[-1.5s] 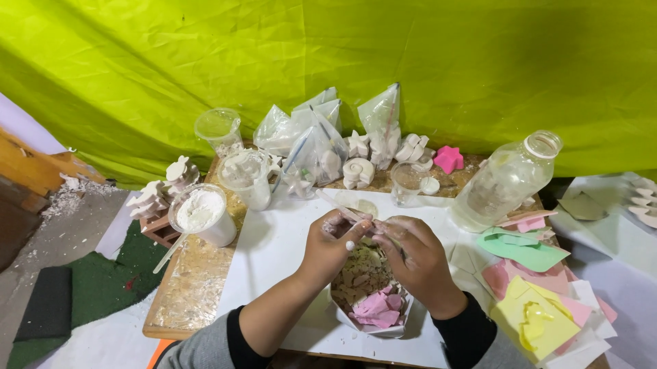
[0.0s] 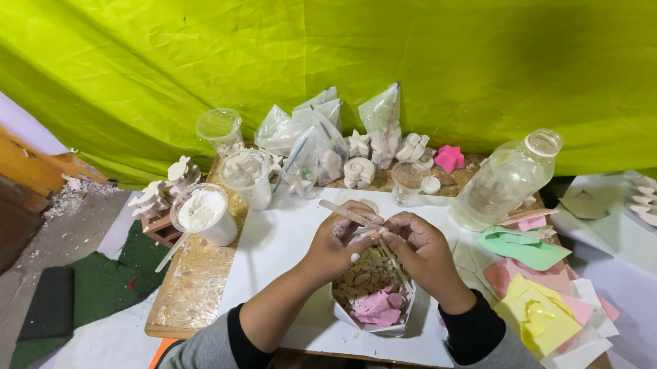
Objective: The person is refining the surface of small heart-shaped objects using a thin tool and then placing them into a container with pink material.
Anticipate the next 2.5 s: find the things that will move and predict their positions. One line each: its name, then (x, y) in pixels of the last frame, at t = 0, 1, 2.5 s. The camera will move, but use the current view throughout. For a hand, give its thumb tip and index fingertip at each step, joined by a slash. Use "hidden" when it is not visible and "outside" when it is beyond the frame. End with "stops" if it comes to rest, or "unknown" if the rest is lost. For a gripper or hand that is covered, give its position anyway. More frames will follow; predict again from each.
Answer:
thin wooden stick tool: (349, 214) (346, 214) (349, 197)
right hand: (389, 234)/(386, 232) (385, 233)/(383, 234) (369, 250)/(389, 254)

